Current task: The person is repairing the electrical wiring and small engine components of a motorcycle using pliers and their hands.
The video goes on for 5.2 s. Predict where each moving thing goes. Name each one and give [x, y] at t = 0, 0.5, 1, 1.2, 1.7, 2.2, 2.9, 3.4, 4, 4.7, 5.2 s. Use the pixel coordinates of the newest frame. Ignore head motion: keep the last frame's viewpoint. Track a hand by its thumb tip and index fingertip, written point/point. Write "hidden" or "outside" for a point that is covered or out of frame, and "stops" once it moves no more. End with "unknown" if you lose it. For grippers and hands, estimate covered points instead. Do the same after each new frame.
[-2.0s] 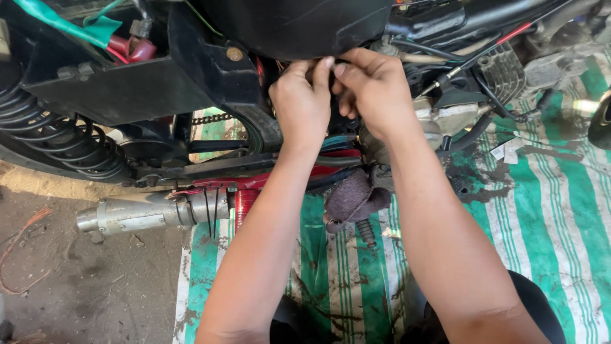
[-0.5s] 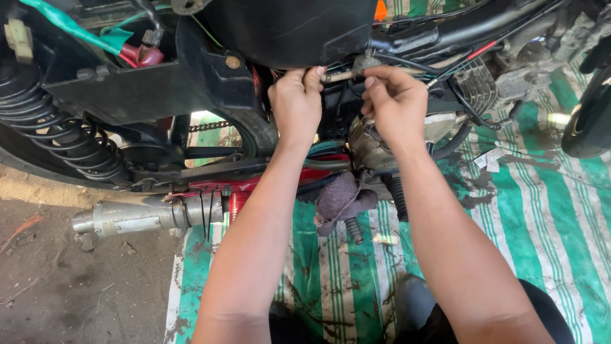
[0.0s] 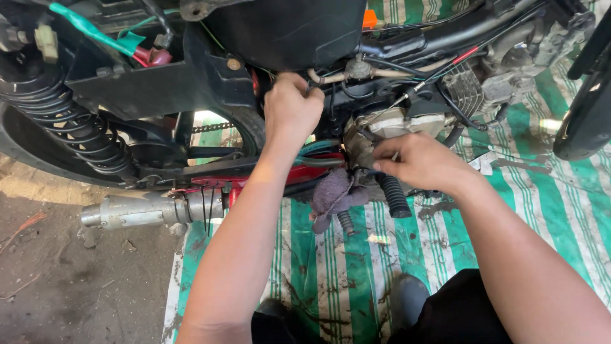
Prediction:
green-handled pliers: [318, 153] [318, 153] [318, 153] [318, 153] [318, 153] [318, 153] [321, 152] [384, 130] [390, 128] [359, 130] [351, 123]
left hand: [313, 94]/[309, 92] [324, 86]/[305, 79] [334, 169]/[332, 154] [336, 187]/[341, 182] [349, 188]/[351, 187] [284, 154]/[287, 138] [310, 166]/[311, 146] [328, 121]/[323, 109] [324, 100]/[325, 92] [277, 87]/[330, 75] [282, 83]/[331, 73]
right hand: [384, 163]/[377, 159] [381, 172]/[377, 164] [358, 186]/[356, 185] [359, 185]/[354, 183] [370, 177]/[360, 169] [438, 129]/[435, 120] [373, 165]/[366, 144] [397, 152]/[404, 148] [409, 136]/[407, 151] [388, 126]/[384, 149] [383, 123]/[380, 142]

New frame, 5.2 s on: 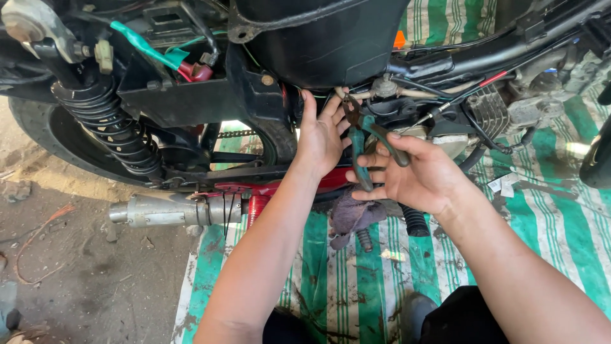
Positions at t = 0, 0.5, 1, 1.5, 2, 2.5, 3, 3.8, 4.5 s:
green-handled pliers: [364, 130] [364, 129] [362, 130] [364, 131] [364, 129] [355, 130] [353, 125] stops
left hand: [300, 88]/[348, 83] [308, 87]/[349, 82] [309, 86]/[348, 81] [307, 86]/[345, 80] [309, 86]/[345, 81] [302, 88]/[339, 77] [304, 88]/[332, 77] [305, 86]/[336, 73] [310, 83]/[344, 70]
right hand: [394, 132]/[390, 151] [391, 133]/[386, 152] [388, 138]/[384, 155] [394, 139]/[373, 141] [386, 132]/[355, 139] [369, 138]/[347, 141] [373, 133]/[347, 136] [364, 137]/[337, 135] [366, 136]/[341, 132]

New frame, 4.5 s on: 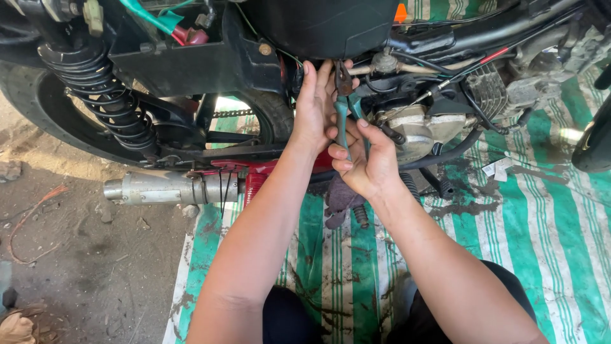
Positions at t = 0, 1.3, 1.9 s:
green-handled pliers: [348, 106] [343, 107] [376, 131]
left hand: [304, 64]/[340, 52] [293, 68]/[338, 53] [331, 73]/[324, 55]
right hand: [362, 121]/[336, 117] [368, 120]/[330, 116] [388, 153]/[375, 145]

